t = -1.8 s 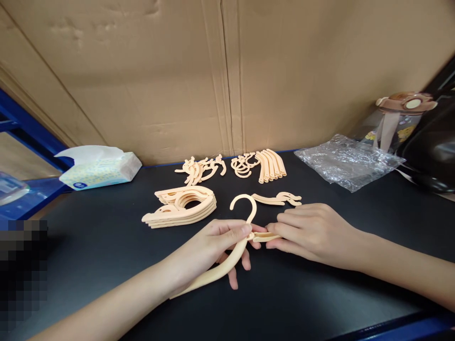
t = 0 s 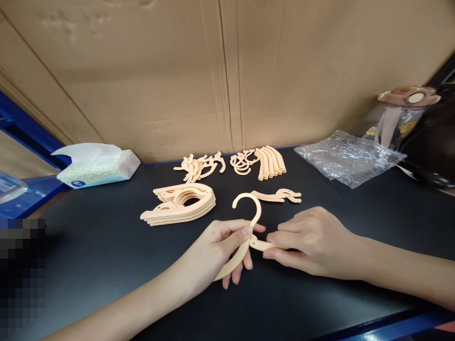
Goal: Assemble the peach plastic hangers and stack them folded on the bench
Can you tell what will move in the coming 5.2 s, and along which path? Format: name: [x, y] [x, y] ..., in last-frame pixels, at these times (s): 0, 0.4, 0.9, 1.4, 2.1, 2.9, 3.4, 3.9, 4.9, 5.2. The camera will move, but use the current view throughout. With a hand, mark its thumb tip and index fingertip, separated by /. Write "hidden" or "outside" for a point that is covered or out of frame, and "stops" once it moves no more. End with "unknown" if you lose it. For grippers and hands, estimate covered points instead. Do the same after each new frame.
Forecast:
peach plastic hanger with hook: [243, 248] [243, 248] [252, 246] [248, 239] [262, 234] [275, 236] [279, 237] [280, 233] [280, 228] [282, 228]
peach curved hanger arm: [267, 246] [267, 244] [278, 244] [268, 214] [267, 200] [268, 197] [262, 202] [261, 208] [269, 209] [271, 208]
left hand: [259, 225]/[265, 231] [259, 226]/[265, 232] [257, 253]/[258, 253] [254, 245]/[252, 245] [257, 250]/[253, 234] [249, 247]/[255, 237] [248, 240]/[250, 244] [253, 250]/[260, 236] [255, 253]/[271, 232] [255, 253]/[272, 232]
right hand: [269, 248]/[276, 249] [268, 245]/[275, 250] [267, 251]/[282, 240] [271, 239]/[274, 221] [270, 219]/[267, 217] [272, 212]/[278, 216] [271, 215]/[267, 217] [272, 215]/[264, 219] [279, 194]/[276, 196] [279, 198]/[275, 201]

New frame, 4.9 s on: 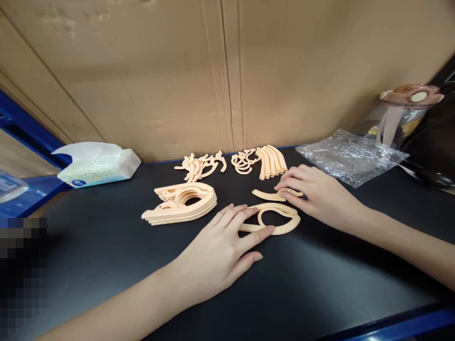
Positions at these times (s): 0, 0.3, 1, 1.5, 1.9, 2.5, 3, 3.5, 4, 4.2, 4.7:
peach plastic hanger with hook: [283, 225] [285, 225] [292, 231] [284, 233] stops
peach notched hanger end piece: [293, 192] [293, 200] [294, 219] [294, 235] [301, 240] [302, 233] [302, 233] [302, 235] [258, 239] [251, 240] [252, 248]
left hand: [258, 251]/[274, 230] [258, 251]/[275, 230] [261, 256]/[278, 233] [260, 254]/[265, 234] [260, 252]/[266, 233] [261, 256]/[271, 237] [260, 257]/[272, 237] [261, 257]/[271, 237] [240, 235]/[266, 234] [235, 226]/[257, 233] [225, 231]/[256, 218]
right hand: [282, 192]/[278, 194] [281, 196]/[277, 199] [282, 196]/[278, 201] [291, 197]/[285, 206] [289, 212]/[283, 223] [287, 201]/[281, 207] [293, 206]/[276, 209] [288, 202]/[283, 211] [280, 211]/[276, 213] [283, 216]/[280, 218] [285, 218]/[284, 224]

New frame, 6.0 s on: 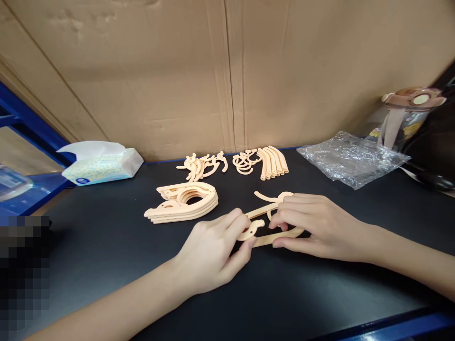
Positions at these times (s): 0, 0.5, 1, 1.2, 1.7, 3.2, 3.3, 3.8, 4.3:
peach plastic hanger with hook: [283, 236] [270, 238] [271, 231] [270, 232] [271, 236] [277, 238] [278, 238] [279, 238] [288, 235]
peach curved hanger arm: [264, 209] [270, 205] [276, 192] [275, 190] [276, 188] [280, 193] [280, 192] [276, 193] [273, 198]
peach notched hanger end piece: [249, 231] [245, 232] [246, 235] [246, 238] [247, 241] hidden hidden hidden hidden
left hand: [250, 239]/[247, 241] [245, 239]/[246, 239] [241, 243]/[240, 249] [253, 245]/[243, 249] [267, 249]/[243, 252] [255, 246]/[241, 250] [254, 246]/[241, 250] stops
right hand: [276, 241]/[277, 232] [277, 239]/[280, 243] [278, 234]/[280, 237] [279, 236]/[279, 237] [279, 239]/[282, 242] [280, 244]/[284, 247] [279, 243]/[283, 246] [275, 249]/[278, 240] [285, 205]/[288, 209]

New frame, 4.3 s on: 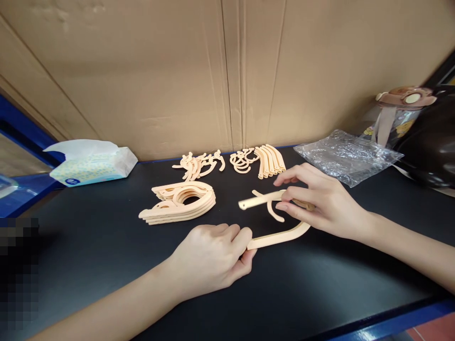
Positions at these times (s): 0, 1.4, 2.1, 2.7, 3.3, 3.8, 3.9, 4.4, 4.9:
peach plastic hanger with hook: [286, 235] [292, 229] [281, 234] [280, 235] [286, 233] [286, 239] [287, 240] [286, 246] [285, 248]
peach curved hanger arm: [270, 197] [274, 179] [272, 178] [269, 181] [266, 190] [265, 197] [264, 200] [263, 211] [258, 214]
peach notched hanger end piece: hidden [254, 211] [265, 227] [270, 236] [273, 240] [274, 242] hidden hidden hidden
left hand: [248, 246]/[236, 252] [237, 234]/[262, 237] [257, 255]/[250, 254] [253, 252]/[253, 259] [252, 248]/[258, 253] [251, 246]/[259, 247] [251, 245]/[259, 245] [253, 247]/[269, 238] [253, 255]/[267, 249]
right hand: [282, 205]/[286, 209] [289, 190]/[275, 190] [284, 196]/[270, 190] [282, 199]/[268, 194] [283, 205]/[269, 203] [282, 210]/[269, 210] [283, 212]/[269, 213] [280, 222]/[266, 223] [281, 221]/[276, 229]

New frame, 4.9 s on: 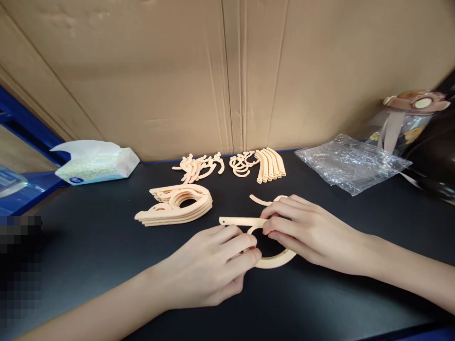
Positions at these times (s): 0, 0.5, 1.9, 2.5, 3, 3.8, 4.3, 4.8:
peach plastic hanger with hook: [277, 260] [270, 271] [248, 251] [242, 244] [240, 254] stops
peach curved hanger arm: [252, 222] [269, 213] [271, 254] [264, 254] [256, 265] [256, 252] [258, 258] [258, 257]
peach notched hanger end piece: hidden hidden [248, 210] [243, 207] [236, 210] [226, 213] [229, 212] [231, 214]
left hand: [244, 264]/[259, 259] [245, 278]/[246, 273] [232, 250]/[244, 258] [238, 243]/[232, 250] [249, 278]/[248, 266] [241, 273]/[239, 278] [249, 281]/[236, 281] [245, 275]/[235, 282]
right hand: [275, 231]/[270, 238] [279, 228]/[261, 225] [279, 246]/[278, 245] [280, 244]/[279, 251] [271, 261]/[266, 259] [281, 202]/[274, 198] [282, 204]/[274, 203] [284, 197]/[279, 204]

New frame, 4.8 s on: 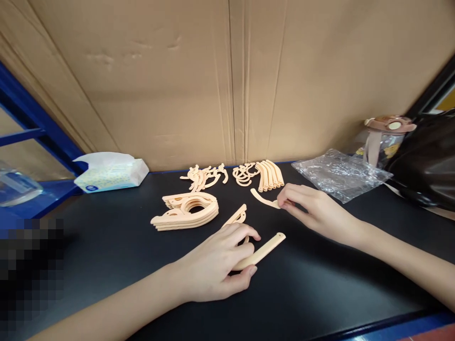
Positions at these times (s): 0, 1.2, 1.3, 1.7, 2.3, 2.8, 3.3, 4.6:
peach plastic hanger with hook: [246, 248] [246, 240] [246, 239] [246, 239] [246, 238] [247, 239] [248, 242] [248, 242]
peach curved hanger arm: [262, 252] [257, 234] [257, 233] [257, 233] [257, 232] [258, 234] stops
peach notched hanger end piece: [238, 216] [240, 209] [240, 208] [240, 207] [239, 207] [240, 207] [241, 208] [244, 211]
peach notched hanger end piece: [272, 204] [278, 203] [280, 205] [285, 205] [282, 217] [284, 213] [285, 215] [283, 219]
left hand: [252, 268]/[243, 274] [246, 252]/[262, 244] [246, 252]/[262, 243] [247, 253]/[260, 246] [248, 253]/[257, 248] [247, 252]/[259, 248] [250, 254]/[265, 244] [250, 255]/[266, 245]
right hand: [283, 200]/[278, 207] [286, 207]/[271, 206] [286, 208]/[272, 208] [286, 208]/[277, 210] [282, 220]/[284, 228] [284, 218]/[283, 227] [277, 223]/[289, 233] [274, 224]/[292, 231]

